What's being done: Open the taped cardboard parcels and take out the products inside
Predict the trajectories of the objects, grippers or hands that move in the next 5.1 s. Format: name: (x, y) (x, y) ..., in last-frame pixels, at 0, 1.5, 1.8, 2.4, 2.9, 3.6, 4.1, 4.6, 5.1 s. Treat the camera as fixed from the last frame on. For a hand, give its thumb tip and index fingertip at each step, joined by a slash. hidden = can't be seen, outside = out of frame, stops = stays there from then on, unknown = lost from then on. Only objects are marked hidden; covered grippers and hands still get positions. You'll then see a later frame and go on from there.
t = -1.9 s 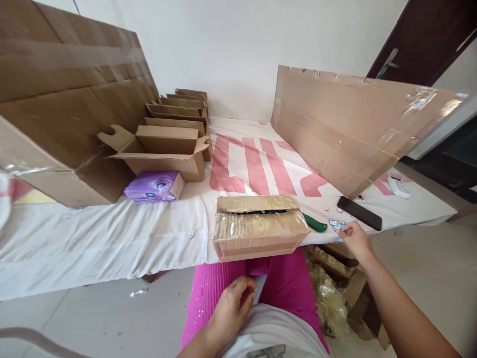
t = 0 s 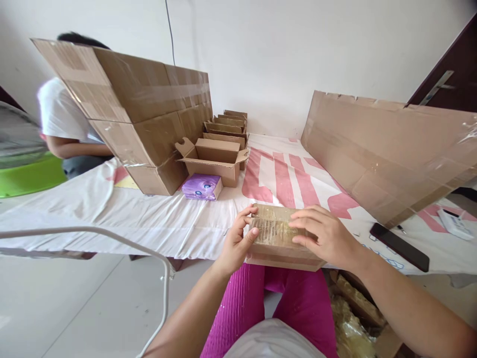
small cardboard box with yellowish tape: (283, 238) (295, 238) (295, 246) (293, 248) (291, 249) (292, 253) (293, 255) (292, 254) (286, 237)
blue snack packet with cartoon front: hidden hidden (289, 239) (289, 239) (289, 239) (289, 239) (289, 239) (289, 239) (290, 226)
left hand: (257, 227)/(256, 229) (257, 246)/(263, 244) (252, 257)/(263, 268) (257, 262)/(264, 266) (257, 261)/(263, 267) (258, 270)/(264, 276) (259, 270)/(266, 276) (258, 269)/(263, 276) (255, 245)/(254, 236)
right hand: (295, 231)/(289, 226) (333, 203)/(329, 198) (332, 206)/(327, 209) (290, 224)/(291, 222) (275, 227)/(282, 224) (315, 211)/(313, 208) (310, 229)/(309, 216) (316, 233)/(318, 211) (329, 217)/(328, 214)

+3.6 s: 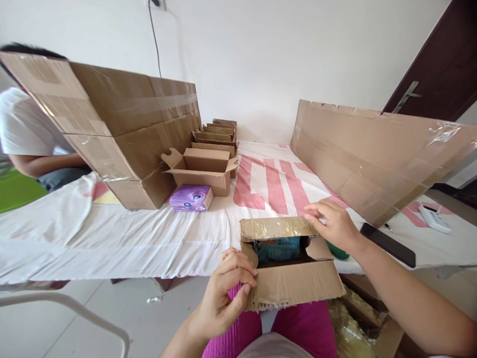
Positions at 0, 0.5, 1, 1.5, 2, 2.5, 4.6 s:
small cardboard box with yellowish tape: (285, 263) (288, 264) (287, 263) (279, 245) (250, 238) (288, 260) (187, 220)
blue snack packet with cartoon front: (279, 250) (279, 250) (279, 250) (281, 235) (282, 241) (282, 245) (280, 238)
left hand: (251, 285)/(257, 290) (252, 285)/(259, 290) (251, 283)/(257, 290) (247, 258)/(246, 247) (202, 240)/(204, 234) (254, 273)/(265, 268) (164, 244)/(149, 229)
right hand: (306, 217)/(304, 214) (303, 235)/(301, 222) (309, 239)/(309, 217) (320, 222)/(319, 219) (314, 230)/(314, 230) (318, 241)/(311, 239) (299, 232)/(296, 227)

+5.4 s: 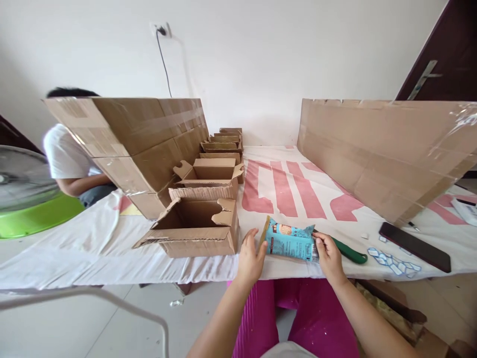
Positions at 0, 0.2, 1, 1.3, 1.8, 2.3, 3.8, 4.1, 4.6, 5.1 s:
left hand: (263, 242)/(259, 230) (265, 231)/(263, 225) (267, 236)/(266, 231) (267, 236)/(266, 231) (267, 237)/(266, 232) (267, 237)/(266, 232) (257, 232)/(257, 238) (253, 232)/(254, 238) (257, 239)/(259, 239) (246, 237)/(253, 235)

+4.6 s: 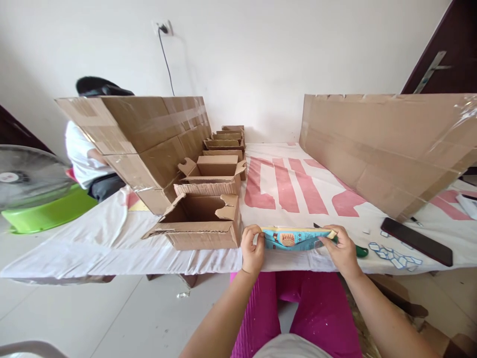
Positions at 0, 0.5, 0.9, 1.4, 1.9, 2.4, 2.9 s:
blue snack packet with cartoon front: (294, 239) (293, 242) (297, 241) (297, 225) (287, 194) (286, 216) (267, 255)
left hand: (260, 233)/(262, 233) (250, 231)/(256, 230) (266, 231)/(261, 226) (276, 224)/(269, 215) (268, 188)/(264, 187) (279, 218)/(267, 211) (257, 274)/(248, 251)
right hand: (321, 236)/(324, 233) (326, 240)/(325, 241) (317, 235)/(321, 236) (314, 229)/(318, 209) (300, 187)/(298, 188) (300, 214)/(299, 206) (278, 271)/(269, 245)

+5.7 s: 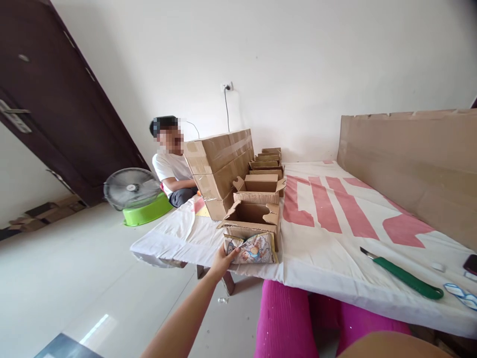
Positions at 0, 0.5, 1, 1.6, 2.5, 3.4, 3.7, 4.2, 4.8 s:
left hand: (240, 247)/(236, 244) (241, 246)/(237, 243) (239, 246)/(233, 241) (235, 212)/(235, 210) (247, 219)/(249, 222) (247, 219)/(247, 219) stops

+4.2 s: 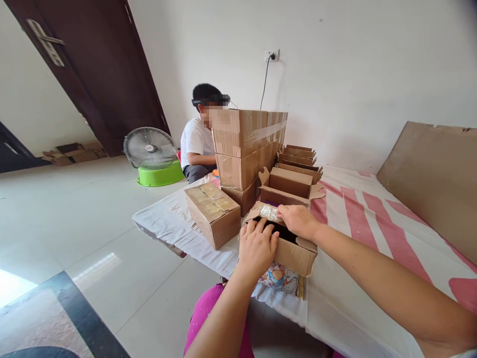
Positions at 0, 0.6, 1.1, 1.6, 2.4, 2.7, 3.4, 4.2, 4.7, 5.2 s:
small cardboard box with yellowish tape: (282, 240) (283, 239) (284, 239) (284, 239) (283, 239) (281, 238) (276, 239) (273, 237) stops
left hand: (276, 232)/(276, 228) (277, 232)/(276, 228) (277, 232)/(276, 228) (277, 232)/(275, 226) (277, 232)/(275, 228) (275, 232)/(272, 224) (278, 214)/(275, 214) (268, 210)/(264, 205) (266, 206)/(262, 202) (269, 204)/(266, 203)
right hand: (276, 216)/(278, 216) (279, 223)/(277, 224) (273, 215)/(275, 217) (282, 221)/(280, 220) (274, 212)/(274, 215) (287, 212)/(284, 210) (285, 228)/(285, 220) (286, 232)/(284, 221) stops

